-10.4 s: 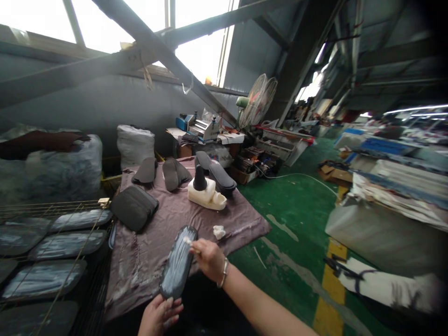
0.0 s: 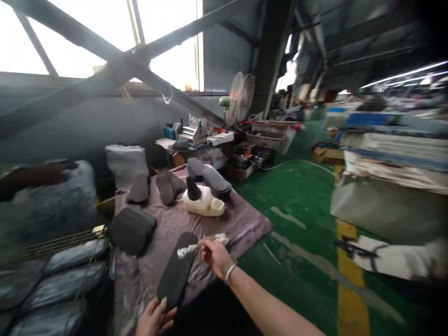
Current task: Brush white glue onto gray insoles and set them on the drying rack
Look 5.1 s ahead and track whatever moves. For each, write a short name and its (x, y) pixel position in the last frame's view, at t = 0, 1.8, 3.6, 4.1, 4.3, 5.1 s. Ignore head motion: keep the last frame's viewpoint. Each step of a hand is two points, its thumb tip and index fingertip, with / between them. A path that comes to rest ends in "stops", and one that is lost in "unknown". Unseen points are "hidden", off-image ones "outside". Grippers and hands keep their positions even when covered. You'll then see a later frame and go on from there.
glue brush: (194, 247) (185, 248) (185, 270) (180, 259) (171, 272) (187, 235)
left hand: (166, 297)/(162, 300) (167, 298)/(166, 300) (171, 293)/(172, 296) (165, 301)/(165, 301) stops
right hand: (204, 236)/(203, 244) (184, 252)/(186, 254) (186, 262)/(188, 268) (179, 253)/(181, 261) (174, 258)/(176, 269) (188, 236)/(187, 237)

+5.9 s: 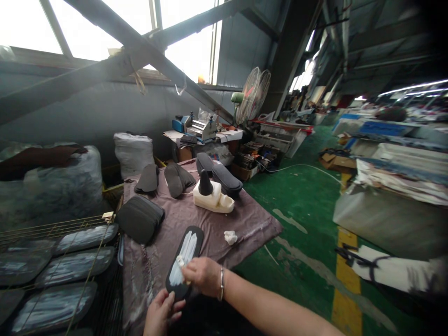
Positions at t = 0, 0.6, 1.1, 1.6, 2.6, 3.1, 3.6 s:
glue brush: (184, 268) (193, 253) (194, 268) (195, 279) (191, 267) (188, 264) (193, 233)
right hand: (186, 279)/(185, 276) (192, 262)/(194, 261) (197, 271)/(195, 270) (196, 286)/(193, 284) (197, 258)/(196, 266) (191, 255)/(191, 264) (193, 240)/(190, 240)

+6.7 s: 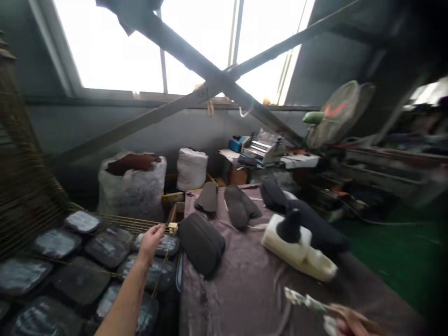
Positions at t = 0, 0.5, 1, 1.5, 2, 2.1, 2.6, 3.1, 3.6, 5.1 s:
gray insole: (199, 243) (199, 240) outside outside outside outside outside outside outside outside
left hand: (164, 227)/(164, 227) (217, 270)/(210, 254) outside outside outside outside outside outside outside outside

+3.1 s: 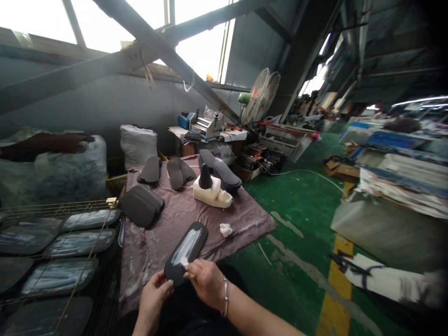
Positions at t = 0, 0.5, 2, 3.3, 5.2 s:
glue brush: (188, 267) (190, 260) (194, 253) (202, 235) (196, 239)
right hand: (190, 269)/(187, 271) (199, 246)/(199, 255) (197, 243)/(198, 253) (203, 241)/(200, 241) (198, 247)/(195, 245)

